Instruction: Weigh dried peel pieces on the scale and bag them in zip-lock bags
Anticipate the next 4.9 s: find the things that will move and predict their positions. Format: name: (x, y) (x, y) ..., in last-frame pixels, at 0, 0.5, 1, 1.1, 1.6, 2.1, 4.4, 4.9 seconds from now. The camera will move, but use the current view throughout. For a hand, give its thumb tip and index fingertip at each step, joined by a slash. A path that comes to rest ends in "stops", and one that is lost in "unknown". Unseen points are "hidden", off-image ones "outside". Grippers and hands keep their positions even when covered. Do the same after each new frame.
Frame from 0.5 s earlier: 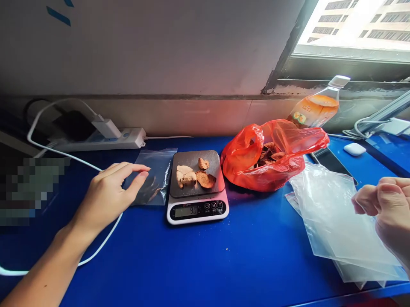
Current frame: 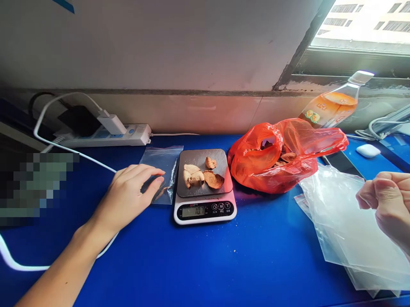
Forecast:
clear zip-lock bag: hidden (336, 213) (359, 219) (344, 243) (223, 277) (231, 282) (239, 253) (229, 278)
left hand: (162, 177)/(163, 178) (164, 179)/(165, 178) (158, 186)/(165, 184) (172, 208)/(183, 202) (196, 241)/(204, 236) (200, 260)/(212, 253) (208, 259)/(211, 241) (221, 286)/(212, 282)
right hand: (371, 181)/(372, 203) (327, 192)/(318, 178) (366, 190)/(368, 171) (362, 225)/(363, 202) (220, 246)/(225, 242) (213, 256)/(216, 264) outside outside

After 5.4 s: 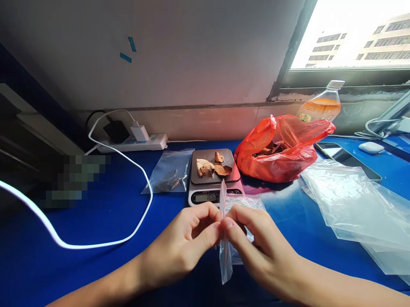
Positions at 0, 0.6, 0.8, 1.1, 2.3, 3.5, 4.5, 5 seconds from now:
clear zip-lock bag: (238, 223) (243, 210) (243, 214) (232, 227) (228, 277) (232, 283) (220, 285) (172, 291)
left hand: (232, 225)/(222, 238) (224, 242)/(218, 248) (222, 252)/(216, 264) (211, 260)/(210, 268) (229, 244)/(234, 231) (201, 228)/(217, 240) (201, 231)/(178, 230) (220, 271)/(214, 178)
right hand: (225, 221)/(230, 242) (226, 234)/(232, 253) (225, 242)/(232, 262) (227, 246)/(239, 262) (221, 234)/(222, 237) (233, 242)/(223, 236) (244, 251)/(268, 248) (214, 259)/(228, 269)

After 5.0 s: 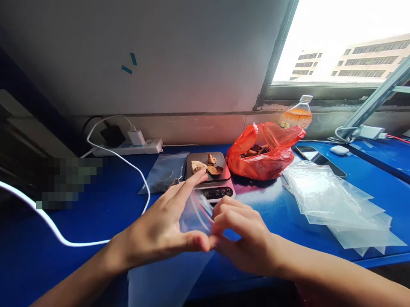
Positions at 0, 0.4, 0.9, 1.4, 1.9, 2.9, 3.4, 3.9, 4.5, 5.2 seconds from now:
clear zip-lock bag: (174, 260) (164, 265) (149, 234) (148, 232) (147, 218) (155, 215) (179, 218) (195, 224) (201, 277) (178, 262)
bunch of tan dried peel pieces: (207, 167) (207, 167) (206, 169) (194, 171) (195, 158) (172, 188) (181, 216) (198, 223) (215, 287) (192, 277)
left hand: (213, 244)/(208, 174) (211, 249)/(199, 173) (192, 205)/(189, 159) (194, 199)/(189, 158) (188, 190)/(181, 151) (191, 181)/(175, 147) (180, 170)/(180, 155) (180, 170)/(178, 172) (202, 196)/(201, 201) (176, 179)/(178, 190)
right hand: (208, 235)/(219, 242) (205, 222)/(207, 229) (213, 158)/(204, 151) (198, 169)/(191, 157) (200, 162)/(197, 156) (197, 172)/(185, 169) (210, 182)/(219, 187) (226, 179)/(224, 165) (208, 199)/(198, 187) (208, 192)/(212, 186)

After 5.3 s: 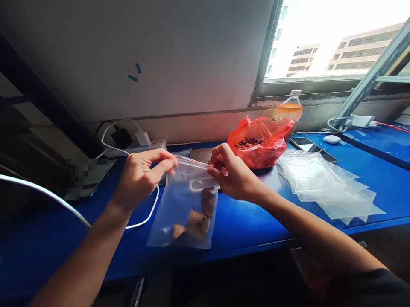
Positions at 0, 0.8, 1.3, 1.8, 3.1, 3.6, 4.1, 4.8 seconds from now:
clear zip-lock bag: (186, 203) (151, 153) (160, 165) stops
bunch of tan dried peel pieces: (197, 220) (161, 161) (169, 168) stops
left hand: (175, 160)/(177, 168) (134, 126)/(136, 130) (159, 152)/(143, 133) (177, 166)/(168, 144) (201, 192)/(206, 194) (199, 193)/(203, 194) (198, 194)/(201, 196) (195, 192)/(198, 195)
right hand: (212, 172)/(214, 165) (271, 118)/(270, 130) (247, 134)/(254, 149) (229, 158)/(232, 170) (210, 194)/(206, 197) (209, 194)/(207, 197) (209, 197)/(205, 200) (205, 198)/(201, 194)

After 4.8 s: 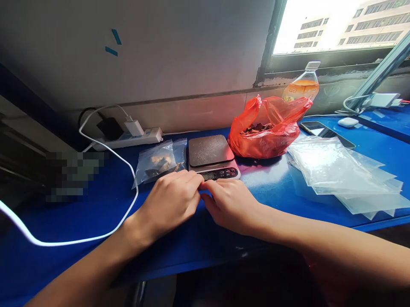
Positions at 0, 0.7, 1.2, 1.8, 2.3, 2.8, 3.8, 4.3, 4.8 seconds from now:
dark dried peel piece: hidden hidden hidden (263, 111) (256, 124) (243, 141) (232, 153) (231, 151) (229, 153)
left hand: (194, 188)/(198, 191) (176, 167)/(185, 169) (176, 173)/(184, 177) (187, 173)/(193, 174) (184, 164)/(185, 165) (188, 167)/(190, 168) (192, 175)/(195, 175) stops

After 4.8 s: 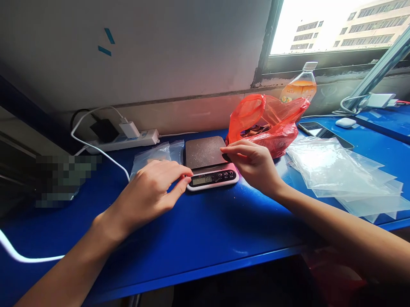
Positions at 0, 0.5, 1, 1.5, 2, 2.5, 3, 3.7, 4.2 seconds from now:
dark dried peel piece: (226, 157) (222, 163) (219, 166) (183, 149) (189, 145) (201, 154) (201, 157) (199, 153) (196, 150)
left hand: (187, 180)/(190, 179) (188, 184)/(194, 183) (189, 188)/(196, 185) (186, 177)/(190, 173) (187, 149)/(190, 149) (196, 162)/(202, 162) (195, 161)/(201, 162) (195, 163)/(200, 162) (194, 159)/(197, 160)
right hand: (227, 155)/(218, 155) (223, 161)/(217, 162) (219, 162)/(212, 162) (207, 147)/(199, 146) (209, 155)/(206, 157) (208, 161)/(207, 162) (205, 163)/(207, 163) (206, 157)/(208, 162) (203, 153)/(222, 155)

